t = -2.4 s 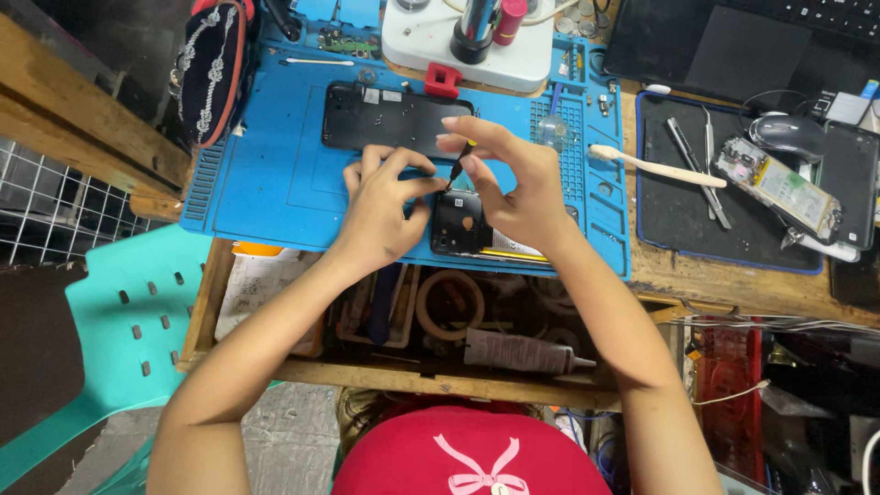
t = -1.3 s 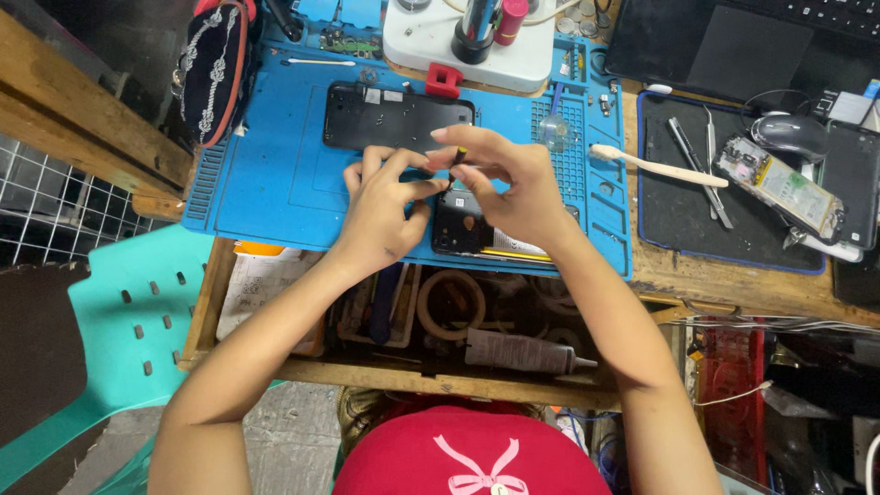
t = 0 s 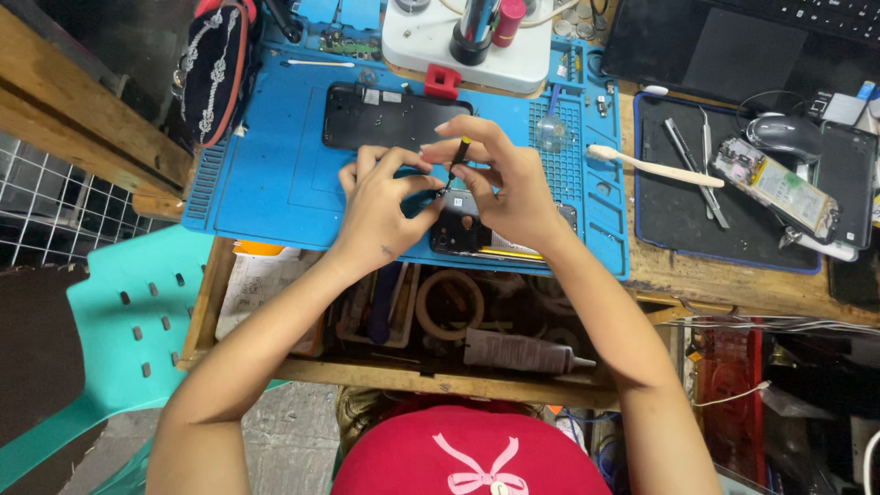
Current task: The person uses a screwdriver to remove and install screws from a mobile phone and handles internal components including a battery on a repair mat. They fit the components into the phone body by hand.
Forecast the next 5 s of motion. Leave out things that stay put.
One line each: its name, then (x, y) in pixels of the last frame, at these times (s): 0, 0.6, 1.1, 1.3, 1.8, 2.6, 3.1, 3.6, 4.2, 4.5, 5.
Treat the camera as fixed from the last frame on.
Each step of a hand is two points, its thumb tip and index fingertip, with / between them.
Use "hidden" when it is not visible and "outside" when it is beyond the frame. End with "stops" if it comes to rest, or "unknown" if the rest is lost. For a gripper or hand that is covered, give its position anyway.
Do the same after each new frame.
right hand: (453, 171)/(445, 128) (460, 172)/(451, 113) (452, 169)/(449, 119) (443, 167)/(452, 120) (454, 163)/(453, 117) (458, 167)/(449, 114) (447, 167)/(444, 119) (447, 165)/(446, 122) (443, 169)/(447, 123) (461, 168)/(454, 108) (449, 166)/(445, 110)

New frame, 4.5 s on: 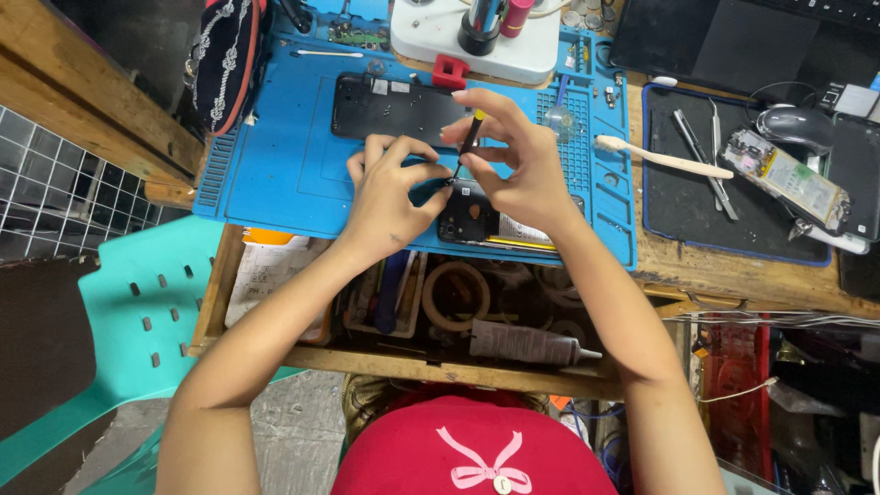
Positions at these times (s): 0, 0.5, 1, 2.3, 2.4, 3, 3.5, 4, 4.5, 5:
black precision screwdriver with yellow cap: (469, 139) (465, 143) (466, 146) (478, 141) (479, 141) (489, 136) (536, 125) (724, 199) (686, 215) (703, 210)
left hand: (447, 198)/(448, 180) (446, 198)/(447, 181) (446, 198)/(448, 180) (448, 196)/(452, 177) (447, 193)/(452, 177) (454, 193)/(453, 174) (451, 185)/(446, 180) (452, 179)/(446, 171) (432, 179)/(428, 172) (420, 174)/(420, 166)
right hand: (467, 159)/(461, 98) (455, 156)/(452, 100) (450, 154)/(452, 110) (459, 148)/(464, 88) (465, 150)/(465, 93) (472, 144)/(482, 92) (520, 130)/(535, 83) (704, 187)/(776, 160) (671, 207)/(729, 183) (691, 196)/(752, 183)

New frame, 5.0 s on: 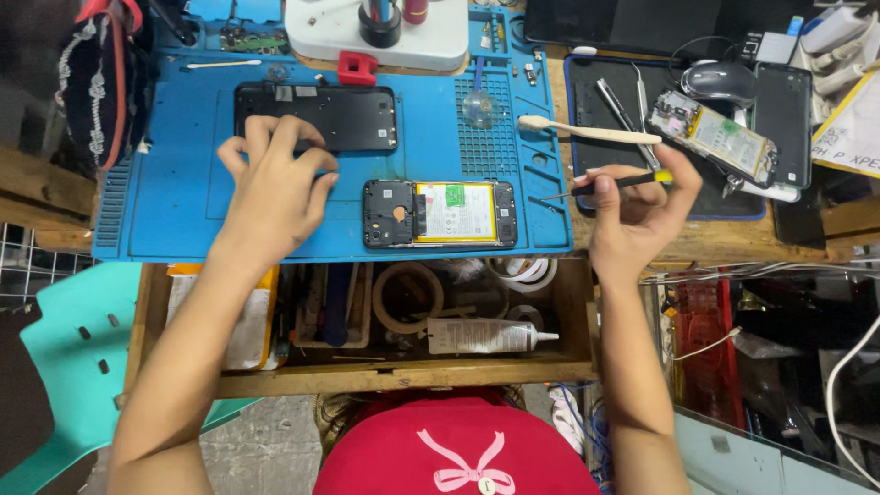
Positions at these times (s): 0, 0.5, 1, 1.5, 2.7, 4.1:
black precision screwdriver with yellow cap: (615, 184) (472, 154) (476, 156) (488, 171) (416, 134) (365, 154)
left hand: (334, 183)/(332, 175) (417, 219)/(410, 206) (406, 213)/(405, 203) (409, 213)/(408, 204) (368, 196)/(370, 164) (353, 195)/(357, 178)
right hand: (601, 173)/(655, 152) (475, 139)/(511, 94) (472, 149)/(511, 113) (476, 166)/(524, 143) (402, 136)/(418, 85) (364, 158)/(340, 117)

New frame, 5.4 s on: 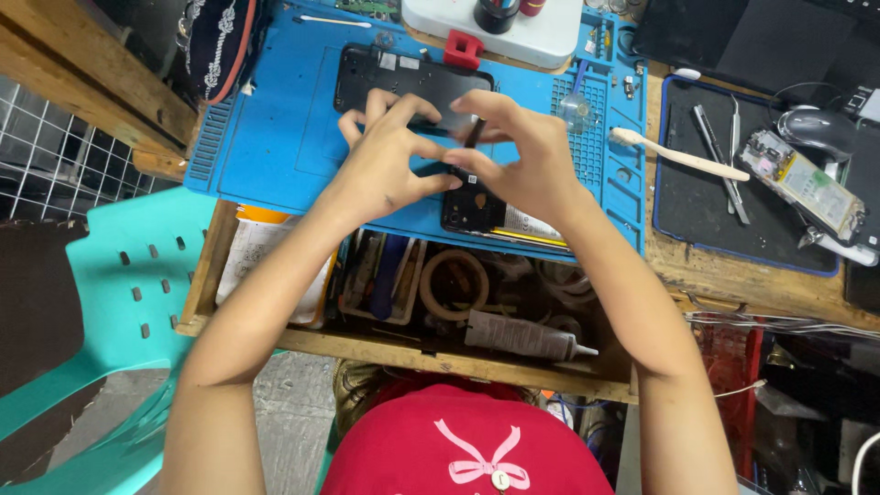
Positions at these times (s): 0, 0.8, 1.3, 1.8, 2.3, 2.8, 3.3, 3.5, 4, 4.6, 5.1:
black precision screwdriver with yellow cap: (472, 138) (473, 140) (474, 134) (735, 200) (710, 234) (714, 234) (674, 202) (611, 182) (599, 186) (545, 206) (538, 157)
left hand: (455, 195)/(451, 167) (455, 196)/(450, 170) (456, 193)/(449, 168) (454, 197)/(447, 170) (456, 194)/(451, 170) (456, 194)/(449, 168) (515, 230)/(517, 206) (525, 236)/(524, 205) (514, 218)/(514, 210) (497, 209)/(500, 206) (495, 190)/(492, 163)
right hand: (460, 150)/(459, 100) (468, 147)/(462, 101) (464, 144)/(459, 101) (707, 191)/(805, 167) (695, 224)/(769, 216) (701, 222)/(775, 220) (670, 193)/(750, 165) (605, 176)/(673, 140) (590, 183)/(657, 152) (524, 211)/(566, 191) (521, 158)/(562, 114)

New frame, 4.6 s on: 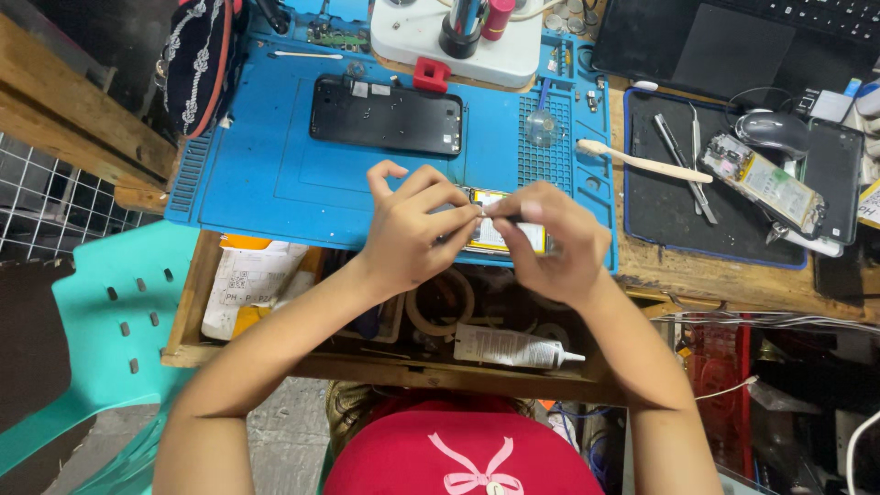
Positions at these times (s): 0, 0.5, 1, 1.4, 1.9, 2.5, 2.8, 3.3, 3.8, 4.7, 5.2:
black precision screwdriver with yellow cap: (514, 216) (506, 169) (495, 142) (503, 147) (494, 150) (482, 158) (486, 162) (486, 162) (485, 155) (487, 162) (491, 168)
left hand: (474, 221)/(476, 218) (470, 203)/(465, 178) (437, 211)/(433, 178) (438, 221)/(432, 185) (439, 221)/(443, 192) (452, 221)/(453, 202) (449, 223)/(456, 206) (447, 222)/(455, 207) (448, 220)/(454, 206) (455, 263)/(458, 205) (459, 257)/(459, 204)
right hand: (497, 222)/(530, 200) (491, 172)/(523, 129) (478, 152)/(516, 90) (489, 153)/(523, 100) (480, 158)/(510, 106) (474, 170)/(486, 123) (468, 170)/(492, 122) (473, 172)/(491, 127) (474, 168)/(491, 125) (471, 173)/(494, 128) (475, 173)/(501, 128)

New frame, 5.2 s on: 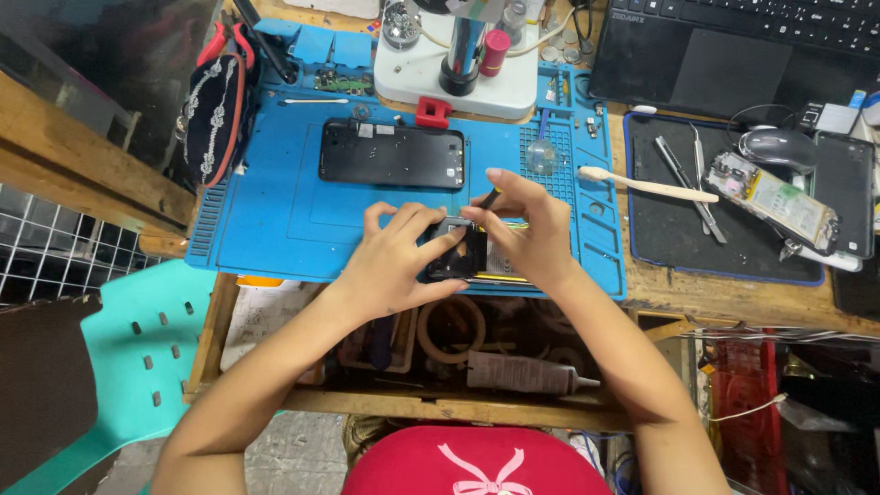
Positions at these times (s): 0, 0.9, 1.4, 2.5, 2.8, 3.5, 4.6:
right hand: (471, 208)/(492, 167) (473, 215)/(499, 179) (480, 221)/(493, 185) (476, 210)/(493, 175) (479, 219)/(479, 188) (474, 213)/(482, 174) (477, 226)/(483, 189)

